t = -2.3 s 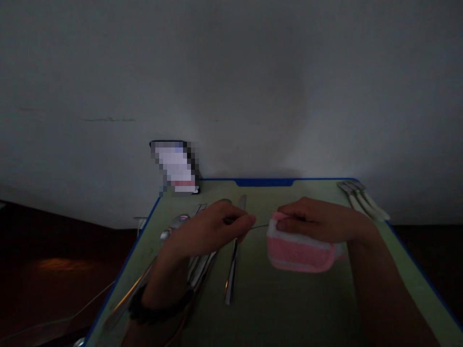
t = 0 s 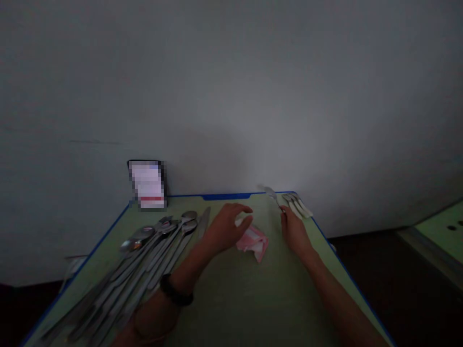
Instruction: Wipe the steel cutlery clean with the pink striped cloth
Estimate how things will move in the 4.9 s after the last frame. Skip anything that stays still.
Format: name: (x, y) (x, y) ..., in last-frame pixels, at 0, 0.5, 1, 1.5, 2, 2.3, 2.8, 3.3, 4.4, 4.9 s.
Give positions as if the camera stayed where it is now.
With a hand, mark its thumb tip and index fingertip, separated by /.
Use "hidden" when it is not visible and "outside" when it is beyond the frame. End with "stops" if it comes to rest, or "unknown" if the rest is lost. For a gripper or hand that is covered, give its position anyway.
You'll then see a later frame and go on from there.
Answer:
pink striped cloth: (252, 240) (252, 240) (252, 240) (252, 240) (239, 233) (230, 219) (233, 216) stops
steel fork: (279, 205) (283, 212) (286, 213) (287, 211) (287, 217) stops
left hand: (250, 218)/(252, 215) (273, 222)/(268, 211) (281, 209)/(282, 197) (278, 207)/(277, 195) (210, 227)/(209, 220) (173, 232)/(168, 230) (159, 233)/(156, 219) (160, 243)/(164, 233) (138, 237)/(142, 234) (151, 235)/(149, 231)
right hand: (283, 215)/(278, 208) (287, 224)/(282, 214) (291, 227)/(290, 215) (292, 227)/(292, 213) (245, 242)/(244, 224) (229, 226)/(232, 213) (227, 220)/(231, 209) stops

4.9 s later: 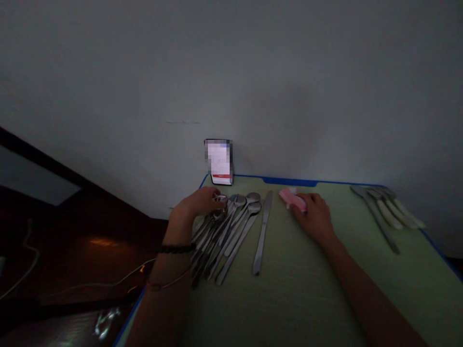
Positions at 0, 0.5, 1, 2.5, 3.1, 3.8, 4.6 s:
pink striped cloth: (292, 200) (292, 199) (292, 200) (286, 207) (287, 205) (305, 193) (321, 223)
large steel spoon: hidden hidden hidden hidden hidden (254, 196) (284, 191)
long steel spoon: (239, 240) (239, 240) (245, 246) stops
left hand: (224, 207)/(222, 202) (250, 215)/(247, 213) (255, 221)/(246, 227) (252, 209)/(247, 208) (247, 208)/(239, 211) (259, 193)/(259, 201) (285, 191)/(283, 205)
right hand: (295, 207)/(298, 195) (295, 206)/(298, 195) (294, 206)/(298, 194) (288, 225)/(288, 200) (290, 215)/(289, 198) (311, 197)/(303, 189) (328, 195)/(330, 204)

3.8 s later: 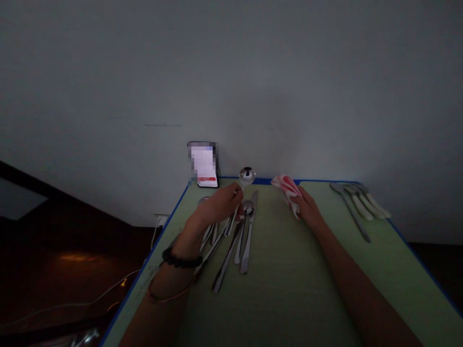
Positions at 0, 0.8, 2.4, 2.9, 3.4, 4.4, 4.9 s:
pink striped cloth: (288, 192) (305, 219) (322, 190) (294, 196) (319, 243) (320, 178) (318, 178)
large steel spoon: (239, 198) (266, 191) (297, 207) (275, 200) (286, 217) (307, 183) (309, 191)
left hand: (243, 195)/(243, 202) (266, 191)/(266, 205) (298, 212)/(291, 233) (270, 206)/(267, 220) (270, 210)/(261, 223) (292, 196)/(289, 206) (294, 224)/(284, 237)
right hand: (293, 196)/(286, 189) (306, 193)/(309, 202) (338, 178)/(308, 186) (302, 179)/(291, 177) (307, 227)/(305, 234) (339, 164)/(313, 168) (337, 161)/(307, 170)

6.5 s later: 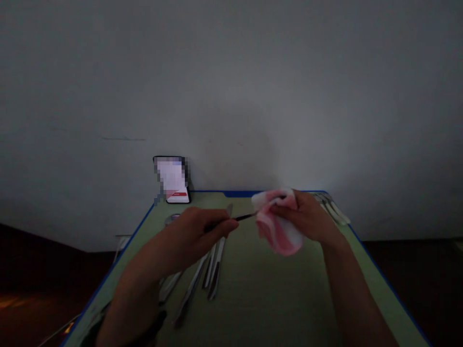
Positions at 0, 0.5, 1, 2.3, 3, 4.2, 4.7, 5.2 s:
pink striped cloth: (277, 221) (298, 211) (271, 205) (281, 277) (286, 274) (289, 241) (274, 226) (281, 200)
large steel spoon: (250, 216) (263, 218) (263, 208) (250, 250) (254, 245) (236, 219) (246, 224) (269, 204)
left hand: (236, 226)/(224, 241) (248, 230)/(231, 257) (256, 216)/(249, 236) (227, 222)/(210, 258) (240, 245)/(232, 257) (200, 219)/(189, 240) (231, 232)/(216, 251) (255, 215)/(244, 234)
right hand: (271, 208)/(265, 202) (310, 188)/(295, 191) (283, 193)/(259, 197) (267, 258)/(262, 262) (271, 258)/(276, 259) (278, 227)/(275, 227) (268, 208)/(269, 209) (293, 189)/(271, 197)

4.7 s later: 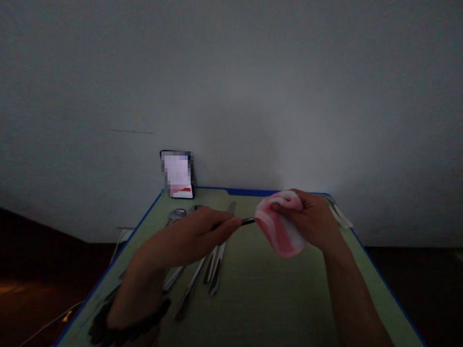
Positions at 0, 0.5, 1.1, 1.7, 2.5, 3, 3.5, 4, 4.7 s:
pink striped cloth: (281, 224) (288, 198) (276, 200) (288, 222) (289, 202) (255, 260) (285, 261) (260, 265) (258, 278)
large steel spoon: (252, 220) (275, 202) (252, 204) (254, 215) (284, 194) (241, 226) (247, 224) (244, 231) (240, 236)
left hand: (238, 227)/(222, 245) (261, 212)/(250, 230) (237, 214)/(223, 233) (240, 219)/(218, 240) (260, 213)/(260, 221) (222, 182)/(228, 202) (187, 175)/(186, 196) (224, 187)/(237, 204) (213, 192)/(219, 221)
right hand: (275, 205)/(276, 207) (301, 188)/(278, 195) (293, 184)/(283, 198) (284, 198)/(282, 197) (298, 187)/(282, 200) (242, 234)/(245, 244) (267, 239)/(277, 248) (248, 236)/(254, 246) (244, 245)/(256, 256)

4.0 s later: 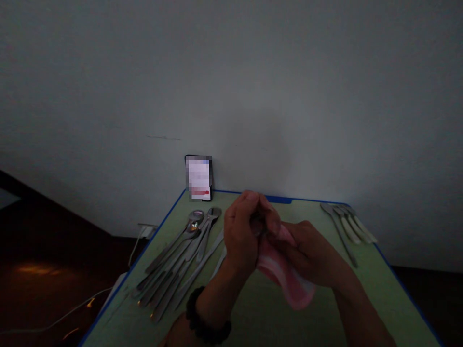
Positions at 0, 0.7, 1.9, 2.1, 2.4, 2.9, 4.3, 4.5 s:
pink striped cloth: (284, 272) (283, 284) (292, 264) (311, 264) (296, 267) (284, 269) (296, 273) (296, 272)
large steel spoon: (270, 236) (267, 241) (274, 225) (283, 226) (276, 229) (273, 233) (278, 239) (279, 240)
left hand: (254, 192)/(266, 209) (246, 197)/(252, 224) (258, 193)/(262, 205) (272, 216)/(279, 200) (263, 211)/(255, 216) (271, 215)/(244, 234) (264, 259)/(269, 221) (266, 259)/(270, 222)
right hand: (271, 241)/(276, 252) (268, 250)/(280, 261) (276, 233)/(288, 248) (288, 232)/(298, 249) (276, 241)/(285, 252) (267, 244)/(275, 254) (276, 253)/(282, 255) (277, 253)/(282, 255)

